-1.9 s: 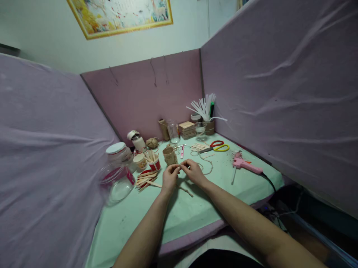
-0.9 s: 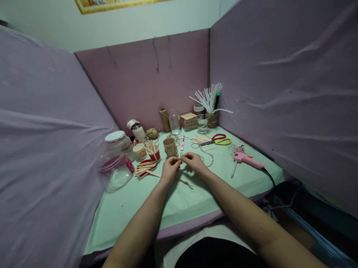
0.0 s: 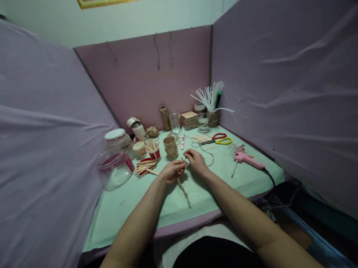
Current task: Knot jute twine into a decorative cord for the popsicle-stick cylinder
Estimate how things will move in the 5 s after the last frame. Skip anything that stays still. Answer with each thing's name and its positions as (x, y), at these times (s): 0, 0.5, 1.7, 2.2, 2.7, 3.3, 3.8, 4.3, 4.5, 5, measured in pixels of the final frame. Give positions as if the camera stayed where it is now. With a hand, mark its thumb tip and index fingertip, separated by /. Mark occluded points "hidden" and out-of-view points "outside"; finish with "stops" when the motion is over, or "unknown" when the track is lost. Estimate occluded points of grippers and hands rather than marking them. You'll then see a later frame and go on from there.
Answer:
jute twine cord: (185, 162) (181, 158) (182, 157) (182, 157) (182, 157) (182, 157) (181, 155) (182, 157) (181, 158) (180, 159)
left hand: (187, 164)/(187, 164) (183, 159)/(182, 160) (182, 158)/(183, 158) (182, 158)/(183, 159) (181, 158)/(183, 160) (180, 157)/(182, 159) (180, 157)/(182, 157) (182, 158)/(184, 157) (181, 156)/(183, 160) (181, 158)/(180, 160)

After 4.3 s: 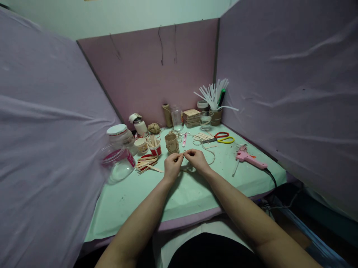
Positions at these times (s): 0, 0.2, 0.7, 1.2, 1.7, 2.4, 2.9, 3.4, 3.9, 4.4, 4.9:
right hand: (184, 154)/(184, 155) (183, 154)/(183, 156) (182, 155)/(183, 156) (183, 152)/(183, 155) (189, 148)/(190, 152) (186, 151)/(188, 155) (184, 156)/(183, 154) (187, 151)/(189, 155) (187, 148)/(190, 152) (185, 153)/(183, 157) (191, 150)/(191, 154)

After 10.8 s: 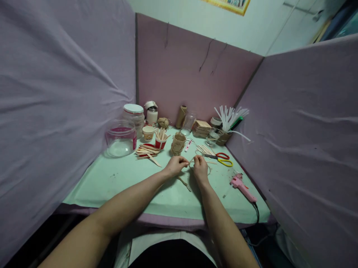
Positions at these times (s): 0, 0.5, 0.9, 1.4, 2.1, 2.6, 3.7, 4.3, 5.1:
right hand: (195, 157)/(193, 159) (190, 157)/(190, 159) (190, 156)/(191, 162) (192, 158)/(189, 153) (194, 158)/(192, 159) (188, 160)/(187, 158) (188, 158)/(187, 161) stops

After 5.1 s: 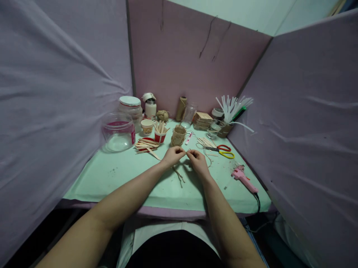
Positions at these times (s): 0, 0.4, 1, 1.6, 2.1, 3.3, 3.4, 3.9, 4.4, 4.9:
right hand: (187, 152)/(187, 155) (187, 152)/(186, 154) (189, 152)/(188, 153) (189, 152)/(188, 153) (195, 149)/(194, 153) (191, 150)/(192, 154) (191, 150)/(191, 154) (191, 151)/(188, 150) (194, 151)/(192, 153) (193, 153)/(191, 145)

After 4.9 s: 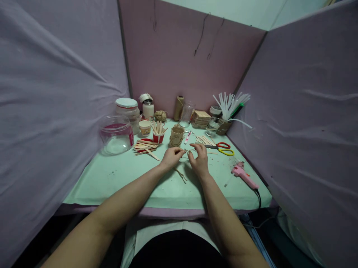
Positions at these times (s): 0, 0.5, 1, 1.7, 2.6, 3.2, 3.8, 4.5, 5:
right hand: (191, 152)/(189, 145) (188, 151)/(187, 153) (188, 150)/(189, 151) (188, 150)/(189, 152) (187, 151)/(187, 152) (186, 152)/(186, 153) (191, 148)/(190, 151) stops

